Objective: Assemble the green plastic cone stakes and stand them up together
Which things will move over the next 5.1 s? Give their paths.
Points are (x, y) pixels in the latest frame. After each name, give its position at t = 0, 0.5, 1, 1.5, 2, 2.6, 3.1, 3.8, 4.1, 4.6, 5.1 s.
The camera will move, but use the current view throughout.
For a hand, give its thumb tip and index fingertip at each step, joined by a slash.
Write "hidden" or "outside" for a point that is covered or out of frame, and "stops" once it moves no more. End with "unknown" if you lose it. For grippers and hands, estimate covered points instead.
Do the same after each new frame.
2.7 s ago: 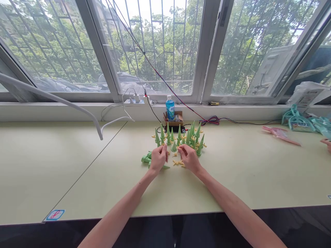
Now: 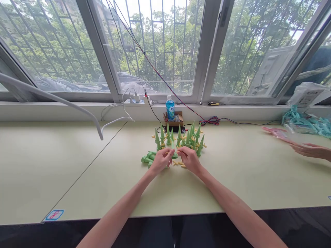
left hand: (175, 150)/(174, 157) (174, 149)/(173, 151) (172, 148)/(171, 154) (174, 147)/(172, 149) (174, 148)/(172, 150) (175, 151)/(173, 148) (173, 148)/(172, 145) (170, 144)/(175, 149) (172, 145)/(175, 149) (174, 148)/(174, 147) (175, 153)/(176, 146)

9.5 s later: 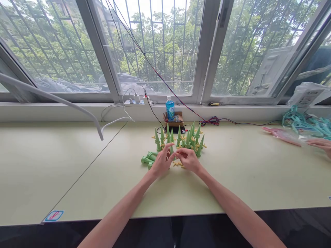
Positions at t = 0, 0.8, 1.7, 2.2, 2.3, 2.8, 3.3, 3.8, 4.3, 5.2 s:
left hand: (175, 153)/(175, 146) (171, 145)/(172, 150) (176, 153)/(173, 147) (175, 150)/(172, 143) (173, 148)/(170, 142) (171, 145)/(172, 148) (173, 148)/(172, 148) (175, 154)/(173, 144) (170, 146)/(170, 147) (176, 152)/(173, 148)
right hand: (176, 154)/(176, 157) (178, 151)/(175, 152) (178, 152)/(178, 154) (179, 149)/(179, 152) (180, 148)/(180, 150) (177, 152)/(175, 153) stops

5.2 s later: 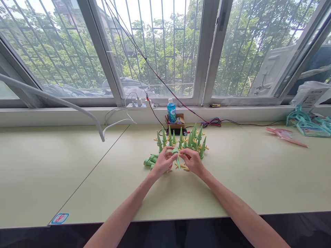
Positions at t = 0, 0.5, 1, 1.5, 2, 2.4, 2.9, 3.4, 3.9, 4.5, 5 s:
left hand: (178, 154)/(175, 150) (179, 154)/(175, 148) (171, 146)/(174, 154) (174, 150)/(176, 151) (179, 158)/(177, 145) (178, 160)/(178, 147) (177, 154)/(173, 142) (174, 148)/(173, 154) (175, 151)/(173, 152) (179, 158)/(175, 146) (177, 152)/(173, 144)

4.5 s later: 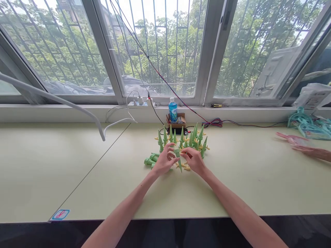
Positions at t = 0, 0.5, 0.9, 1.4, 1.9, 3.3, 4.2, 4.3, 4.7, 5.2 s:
green plastic cone stake with yellow valve: (178, 158) (178, 153) (176, 152) (176, 153) (179, 153) (176, 155) (179, 160) stops
left hand: (180, 158)/(176, 146) (178, 152)/(174, 143) (174, 146)/(177, 150) (175, 148)/(175, 149) (180, 156)/(178, 146) (176, 149)/(176, 152) (180, 156)/(178, 152) (180, 157)/(178, 152) (178, 151)/(177, 150) (178, 152)/(178, 152)

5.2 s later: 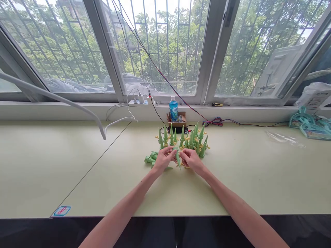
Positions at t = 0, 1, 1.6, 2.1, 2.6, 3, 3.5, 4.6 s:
green plastic cone stake with yellow valve: (178, 156) (178, 158) (175, 160) (173, 161) (173, 161) (173, 160) (172, 160) (179, 151)
left hand: (178, 151)/(178, 151) (179, 152)/(178, 150) (179, 152)/(179, 152) (179, 154)/(180, 157) (180, 152)/(182, 157) (179, 152)/(182, 155) (179, 152)/(181, 156) (181, 154)/(181, 150)

